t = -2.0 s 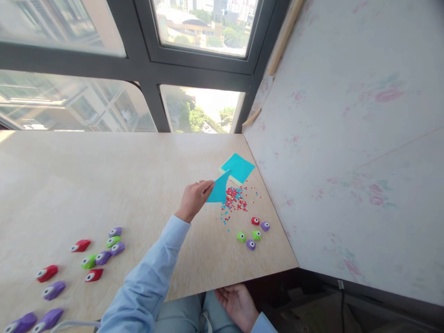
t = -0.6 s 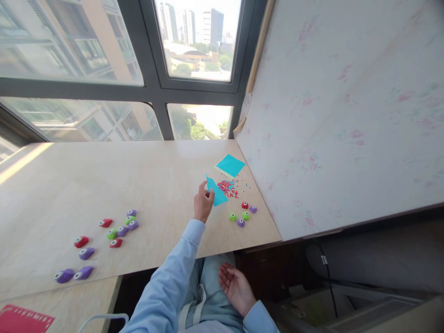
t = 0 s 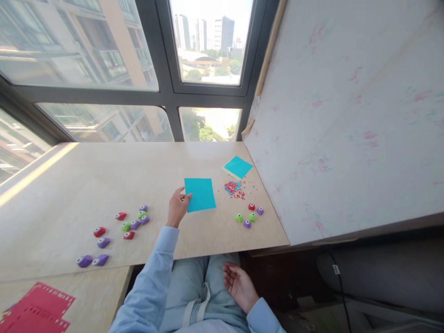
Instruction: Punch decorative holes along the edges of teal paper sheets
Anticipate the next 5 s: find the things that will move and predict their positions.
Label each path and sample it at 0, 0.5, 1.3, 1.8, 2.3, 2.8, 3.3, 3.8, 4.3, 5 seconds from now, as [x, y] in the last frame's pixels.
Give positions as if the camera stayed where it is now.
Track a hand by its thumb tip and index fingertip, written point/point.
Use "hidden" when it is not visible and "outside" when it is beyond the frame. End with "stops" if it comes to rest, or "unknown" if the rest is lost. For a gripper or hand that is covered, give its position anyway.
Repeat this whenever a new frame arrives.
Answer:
teal paper sheet: [200, 194] [191, 219] [189, 220] [189, 227] [195, 223] [193, 223] [190, 226] [192, 226] [191, 227] [189, 231]
red craft punch: [129, 235] [129, 235] [128, 238] [139, 239] [159, 231] [158, 225] [164, 220] [173, 216] [172, 217] [165, 215]
left hand: [192, 194]/[185, 187] [175, 217]/[174, 214] [130, 238]/[131, 235] [143, 237]/[143, 237] [159, 230]/[162, 226] [162, 226]/[159, 225] [167, 222]/[165, 218] [177, 217]/[175, 212] [177, 217]/[174, 213] [171, 212]/[169, 212]
right hand: [229, 265]/[228, 264] [221, 260]/[220, 258] [200, 237]/[196, 227] [204, 233]/[199, 232] [207, 230]/[205, 221] [205, 229]/[204, 222] [203, 232]/[204, 220] [202, 231]/[202, 222] [202, 231]/[204, 219] [181, 227]/[185, 213]

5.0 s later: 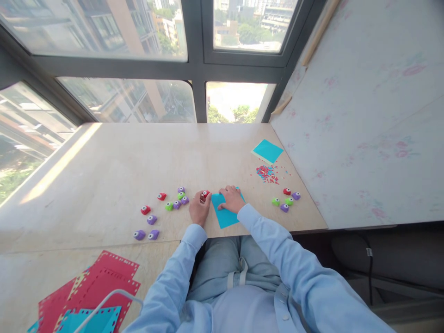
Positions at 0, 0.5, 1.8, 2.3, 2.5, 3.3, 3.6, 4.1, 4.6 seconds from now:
teal paper sheet: [226, 212] [233, 214] [237, 212] [236, 214] [236, 215] [240, 212] [241, 213] [244, 211] [245, 202]
left hand: [210, 194]/[206, 193] [212, 196]/[209, 192] [228, 216]/[229, 209] [232, 220]/[229, 205] [230, 218]/[224, 202] [239, 221]/[227, 206] [238, 218]/[226, 203] [237, 207]/[228, 199] [219, 199]/[216, 195]
right hand: [218, 207]/[220, 195] [223, 205]/[223, 194] [246, 202]/[248, 198] [238, 201]/[241, 197] [239, 203]/[240, 198] [257, 210]/[255, 206] [252, 211]/[251, 205] [266, 205]/[264, 199] [253, 195]/[249, 198]

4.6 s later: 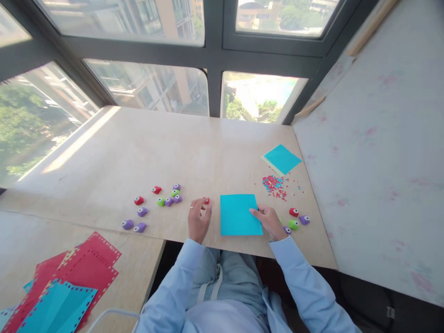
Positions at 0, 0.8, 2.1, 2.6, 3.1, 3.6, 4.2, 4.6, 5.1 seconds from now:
teal paper sheet: [240, 215] [236, 210] [235, 211] [231, 210] [230, 215] [231, 209] stops
red craft punch: [206, 201] [213, 195] stops
left hand: [211, 205]/[210, 200] [213, 196]/[212, 193] [213, 195]/[214, 192] [213, 194]/[214, 192] [212, 195]/[214, 194] [210, 194]/[213, 193] [210, 194]/[212, 193] [206, 193]/[207, 191] [214, 190]/[205, 196]
right hand: [249, 209]/[247, 210] [246, 204]/[243, 207] [244, 206]/[242, 207] [240, 205]/[239, 209] [241, 210]/[240, 215] [240, 205]/[240, 208] stops

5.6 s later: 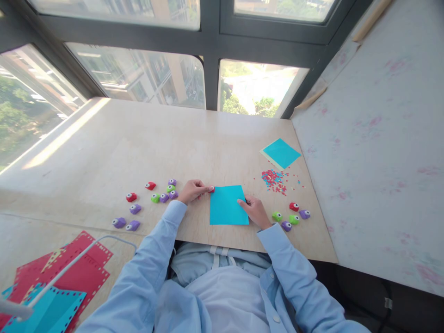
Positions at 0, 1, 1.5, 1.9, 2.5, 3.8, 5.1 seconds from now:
red craft punch: [211, 190] [211, 189] [212, 190] [211, 190] [211, 190] [210, 184] [190, 186]
left hand: [215, 187]/[203, 191] [214, 187]/[203, 190] [215, 188]/[202, 189] [216, 188]/[203, 190] [215, 188]/[204, 189] [212, 181]/[205, 184] [195, 183]/[194, 187]
right hand: [238, 199]/[241, 206] [239, 200]/[241, 206] [239, 200]/[241, 206] [239, 200]/[241, 207] [239, 200]/[241, 207] [245, 201]/[246, 206] [252, 203]/[251, 195]

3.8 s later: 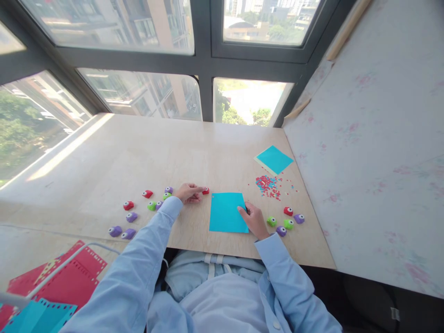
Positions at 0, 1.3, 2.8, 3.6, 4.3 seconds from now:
red craft punch: [205, 191] [185, 193] [236, 211] [257, 199] [256, 200]
left hand: [207, 187]/[200, 191] [190, 190]/[190, 194] [234, 213]/[238, 207] [178, 207]/[177, 202] [172, 207]/[171, 198]
right hand: [239, 207]/[240, 212] [246, 208]/[245, 200] [240, 216]/[232, 203] [255, 200]/[255, 197] [237, 220]/[234, 213]

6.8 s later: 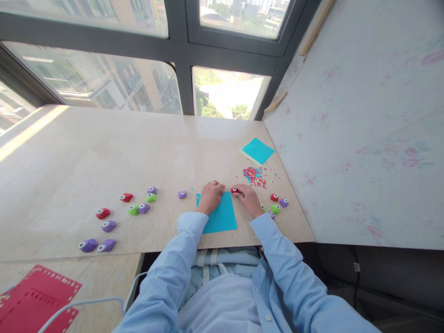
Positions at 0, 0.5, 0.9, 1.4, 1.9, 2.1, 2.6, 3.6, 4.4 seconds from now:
teal paper sheet: [218, 214] [224, 216] [225, 220] [221, 216] stops
left hand: [221, 191]/[224, 190] [222, 192]/[227, 191] [228, 197]/[227, 191] [224, 204]/[221, 197] [221, 191]/[223, 192] [221, 190]/[223, 191] [224, 190]/[224, 192] stops

